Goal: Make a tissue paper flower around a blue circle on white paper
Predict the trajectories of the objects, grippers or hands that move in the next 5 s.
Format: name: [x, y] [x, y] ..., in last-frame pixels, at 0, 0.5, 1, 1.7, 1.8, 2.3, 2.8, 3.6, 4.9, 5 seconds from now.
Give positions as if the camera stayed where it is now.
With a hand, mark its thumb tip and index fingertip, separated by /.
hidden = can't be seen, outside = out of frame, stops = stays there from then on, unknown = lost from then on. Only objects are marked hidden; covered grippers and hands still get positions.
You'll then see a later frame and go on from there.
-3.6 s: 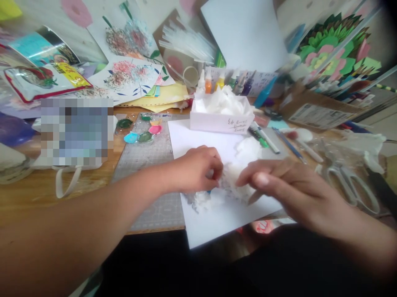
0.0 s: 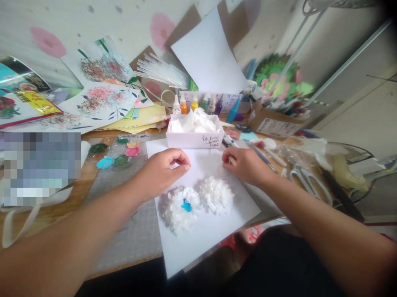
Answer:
wooden craft stick: [232, 161] [225, 157] [213, 155] [224, 184] [216, 187] [205, 201] [224, 188] [229, 155] [217, 183] [216, 187]
small white tissue square: [218, 163] [203, 168] [187, 178] [192, 209] [192, 212] hidden hidden hidden hidden hidden
small white tissue square: hidden hidden hidden hidden hidden hidden hidden [219, 159] [191, 200] [191, 200]
left hand: [190, 167]/[188, 169] [201, 175]/[196, 166] [187, 175]/[183, 181] [191, 203]/[190, 205] [190, 206]/[190, 209] [188, 207]/[190, 209] [182, 213]/[191, 217] [177, 211]/[185, 217] [185, 204]/[182, 205] [185, 203]/[181, 205]
right hand: [228, 164]/[225, 163] [215, 162]/[215, 160] [209, 162]/[203, 153] [217, 190]/[223, 198] [212, 195]/[217, 202] [200, 207]/[199, 214] [218, 197]/[216, 200] [231, 153]/[227, 160] [205, 197]/[194, 202] [212, 178]/[203, 192]

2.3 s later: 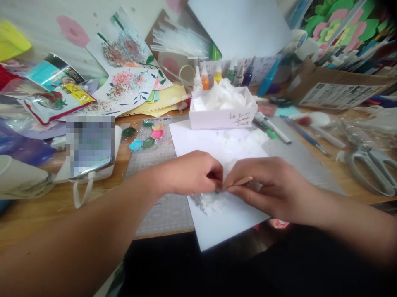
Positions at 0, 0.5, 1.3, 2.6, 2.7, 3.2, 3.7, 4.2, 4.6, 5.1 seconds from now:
wooden craft stick: [239, 182] [268, 169] [268, 130] [260, 162] [259, 166] [244, 176] [241, 184] [247, 181] [255, 173] [244, 155]
small white tissue square: hidden hidden [252, 137] [220, 181] [220, 181] [217, 185] hidden hidden hidden hidden
left hand: [218, 187]/[218, 190] [212, 193]/[221, 198] [207, 191]/[214, 197] [214, 185]/[210, 185] [214, 184]/[210, 185] [212, 186]/[211, 187] [207, 186]/[216, 191] [206, 192]/[217, 196] [205, 198]/[221, 197] [206, 184]/[216, 189]
right hand: [234, 189]/[233, 196] [258, 179]/[256, 182] [270, 128]/[264, 137] [242, 178]/[228, 183] [254, 156]/[240, 172] [227, 184]/[226, 192] [227, 189]/[224, 198] [233, 189]/[227, 195] [254, 162]/[251, 177] [242, 155]/[235, 158]

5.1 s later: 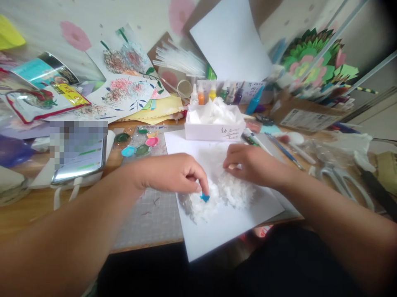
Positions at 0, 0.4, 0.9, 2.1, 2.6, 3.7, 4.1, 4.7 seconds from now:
wooden craft stick: [233, 167] [230, 207] [237, 180] [233, 193] [243, 178] [225, 210] [226, 210] [228, 211]
small white tissue square: [218, 167] [205, 187] [207, 195] hidden hidden hidden hidden hidden
left hand: [198, 193]/[207, 198] [199, 183]/[201, 187] [201, 193]/[198, 192] [191, 194]/[202, 204] [192, 205]/[208, 202] [187, 198]/[195, 206] [190, 201]/[209, 199] [188, 201]/[202, 206]
right hand: [231, 166]/[225, 169] [218, 196]/[215, 201] [224, 171]/[222, 188] [218, 203]/[216, 204] [249, 172]/[246, 183] [215, 196]/[210, 202] [250, 174]/[238, 168] [212, 196]/[211, 201]

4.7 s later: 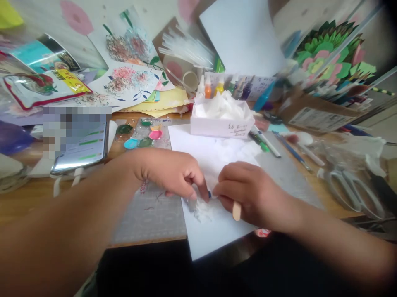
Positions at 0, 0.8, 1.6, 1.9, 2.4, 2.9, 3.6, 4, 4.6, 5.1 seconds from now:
wooden craft stick: [236, 210] [236, 173] [250, 199] [252, 184] [237, 197] [247, 189] hidden hidden [259, 170] [235, 205]
small white tissue square: [213, 183] [213, 186] [217, 194] [215, 195] hidden hidden hidden hidden hidden hidden
left hand: [193, 198]/[208, 203] [209, 181]/[205, 183] [215, 189]/[209, 193] [213, 192]/[209, 194] [210, 193]/[210, 198] [204, 198]/[213, 204] [201, 183]/[200, 189] [201, 183]/[203, 190] [200, 192]/[211, 194] [194, 210]/[215, 209]
right hand: [219, 194]/[218, 199] [244, 164]/[242, 184] [233, 208]/[227, 210] [237, 191]/[230, 194] [222, 200]/[215, 208] [237, 194]/[229, 195] [267, 145]/[263, 145] [253, 162]/[246, 154] [241, 172]/[238, 177] [227, 197]/[218, 202]

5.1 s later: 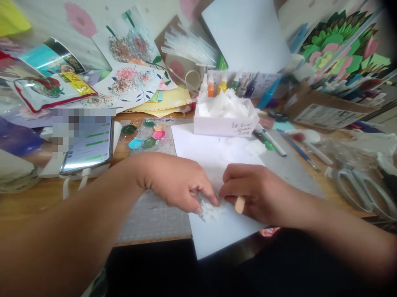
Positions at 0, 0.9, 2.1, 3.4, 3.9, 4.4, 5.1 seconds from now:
wooden craft stick: [239, 205] [235, 179] [247, 180] [271, 147] [252, 198] [244, 173] [255, 166]
left hand: [198, 210]/[219, 208] [198, 211]/[217, 204] [202, 203]/[219, 203] [198, 202]/[216, 203] [193, 210]/[216, 209] [192, 211]/[217, 206] [199, 190]/[208, 195]
right hand: [232, 197]/[222, 201] [220, 187]/[221, 194] [252, 169]/[251, 186] [260, 148]/[256, 151] [235, 192]/[222, 198] [222, 181]/[229, 185] [231, 177]/[230, 185]

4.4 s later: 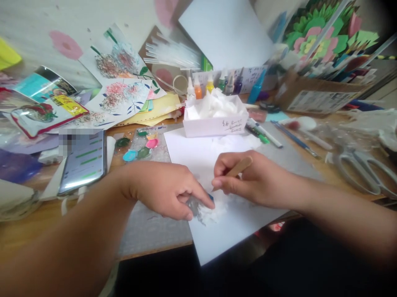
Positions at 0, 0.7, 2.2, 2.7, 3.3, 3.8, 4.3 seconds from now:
wooden craft stick: [234, 172] [243, 164] [254, 138] [236, 195] [239, 174] [229, 178] [235, 181]
left hand: [188, 217]/[214, 209] [193, 195]/[204, 198] [188, 204]/[210, 206] [188, 212]/[212, 211] [190, 213]/[212, 211] [190, 213]/[213, 210] [191, 203]/[207, 200]
right hand: [213, 184]/[221, 186] [220, 179]/[221, 187] [248, 140]/[239, 134] [219, 180]/[219, 185] [234, 165]/[227, 178] [211, 182]/[221, 190] [215, 182]/[224, 192]

